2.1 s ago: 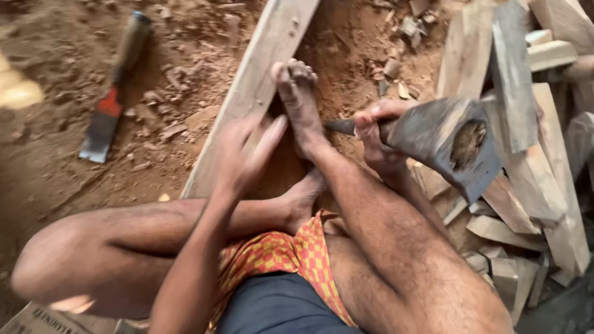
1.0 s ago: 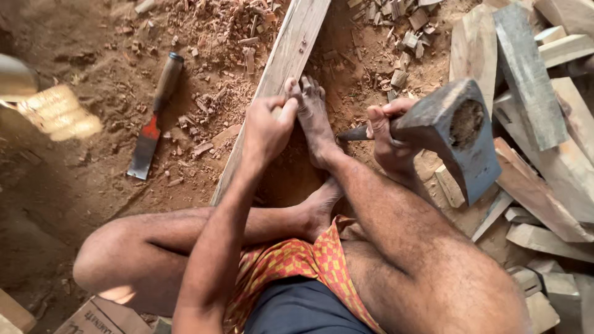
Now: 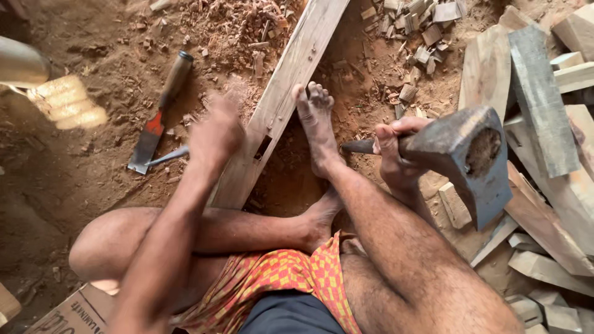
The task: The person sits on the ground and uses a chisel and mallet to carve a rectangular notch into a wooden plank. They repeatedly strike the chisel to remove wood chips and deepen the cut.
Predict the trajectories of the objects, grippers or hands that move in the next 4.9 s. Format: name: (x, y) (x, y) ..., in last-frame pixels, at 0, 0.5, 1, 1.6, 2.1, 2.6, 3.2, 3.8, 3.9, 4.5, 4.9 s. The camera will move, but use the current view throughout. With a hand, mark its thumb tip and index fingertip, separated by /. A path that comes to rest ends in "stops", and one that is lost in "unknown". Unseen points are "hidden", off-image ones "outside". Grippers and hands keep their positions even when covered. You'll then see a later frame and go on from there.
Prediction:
axe-like iron hammer with dark handle: (445, 153) (462, 168) (469, 160) (427, 139) (388, 106) (333, 106) (432, 137) (444, 165) (452, 166) (505, 177) (450, 161)
narrow chisel with light wooden handle: (178, 153) (265, 119) (290, 146) (292, 128) (282, 141) hidden hidden (272, 123) (255, 142) (245, 148) (288, 156)
left hand: (238, 132)/(251, 99) (295, 122)/(276, 118) (316, 153)/(301, 147) (307, 137)/(311, 127) (311, 141)/(295, 140) (307, 137)/(308, 105) (289, 129)/(285, 148) (302, 120)/(284, 119) (286, 142)/(268, 139) (276, 137)/(266, 144) (310, 150)/(294, 147)
right hand: (313, 108)/(317, 90) (307, 91)/(315, 88) (318, 94)/(305, 93) (352, 123)/(353, 90) (359, 111)/(357, 89) (323, 121)/(320, 108) (307, 99)/(300, 89) (305, 100)/(311, 84) (303, 99)/(313, 83) (304, 96)/(317, 92) (303, 120)/(320, 84)

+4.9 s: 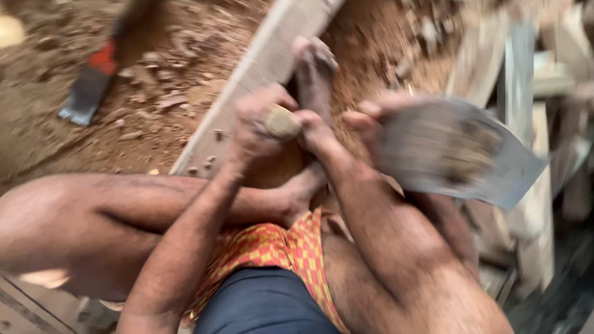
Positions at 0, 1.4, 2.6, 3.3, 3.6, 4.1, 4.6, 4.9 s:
axe-like iron hammer with dark handle: (450, 150) (352, 66) (433, 110) (440, 121) (446, 149) (448, 132) (472, 107) (478, 100)
narrow chisel with light wooden handle: (279, 123) hidden hidden hidden (294, 29) (165, 98) (166, 108) (166, 108)
left hand: (306, 119)/(287, 113) (312, 89)/(309, 75) (306, 96)/(302, 81) (350, 24)/(334, 21) (327, 43)/(305, 49) (215, 69)/(184, 46) (296, 123)/(252, 92) (302, 144)/(286, 105)
right hand: (300, 82)/(325, 42) (332, 73)/(330, 47) (357, 69)/(366, 38) (302, 61)/(295, 44) (303, 58)/(295, 48) (301, 49)/(305, 37) (406, 80)/(427, 82) (408, 76)/(431, 79)

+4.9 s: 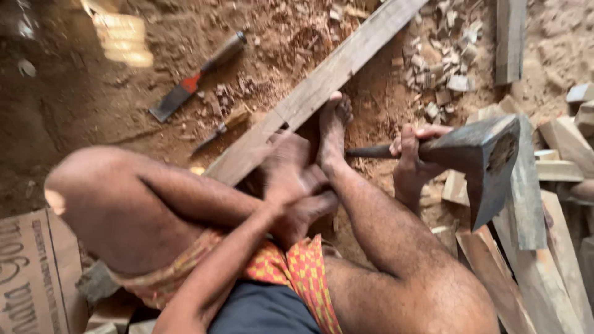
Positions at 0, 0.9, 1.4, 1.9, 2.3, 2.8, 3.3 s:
axe-like iron hammer with dark handle: (469, 156) (485, 208) (481, 194) (475, 194) (473, 190) (438, 149) (465, 141)
wide chisel with orange neck: (196, 79) (234, 93) (268, 106) (303, 114) (321, 139) (319, 128) (326, 121)
right hand: (410, 133)/(429, 136) (363, 120)/(340, 111) (326, 107)/(331, 97) (405, 157)/(424, 163) (408, 155)/(430, 153) (385, 166)/(394, 159) (397, 160)/(410, 149)

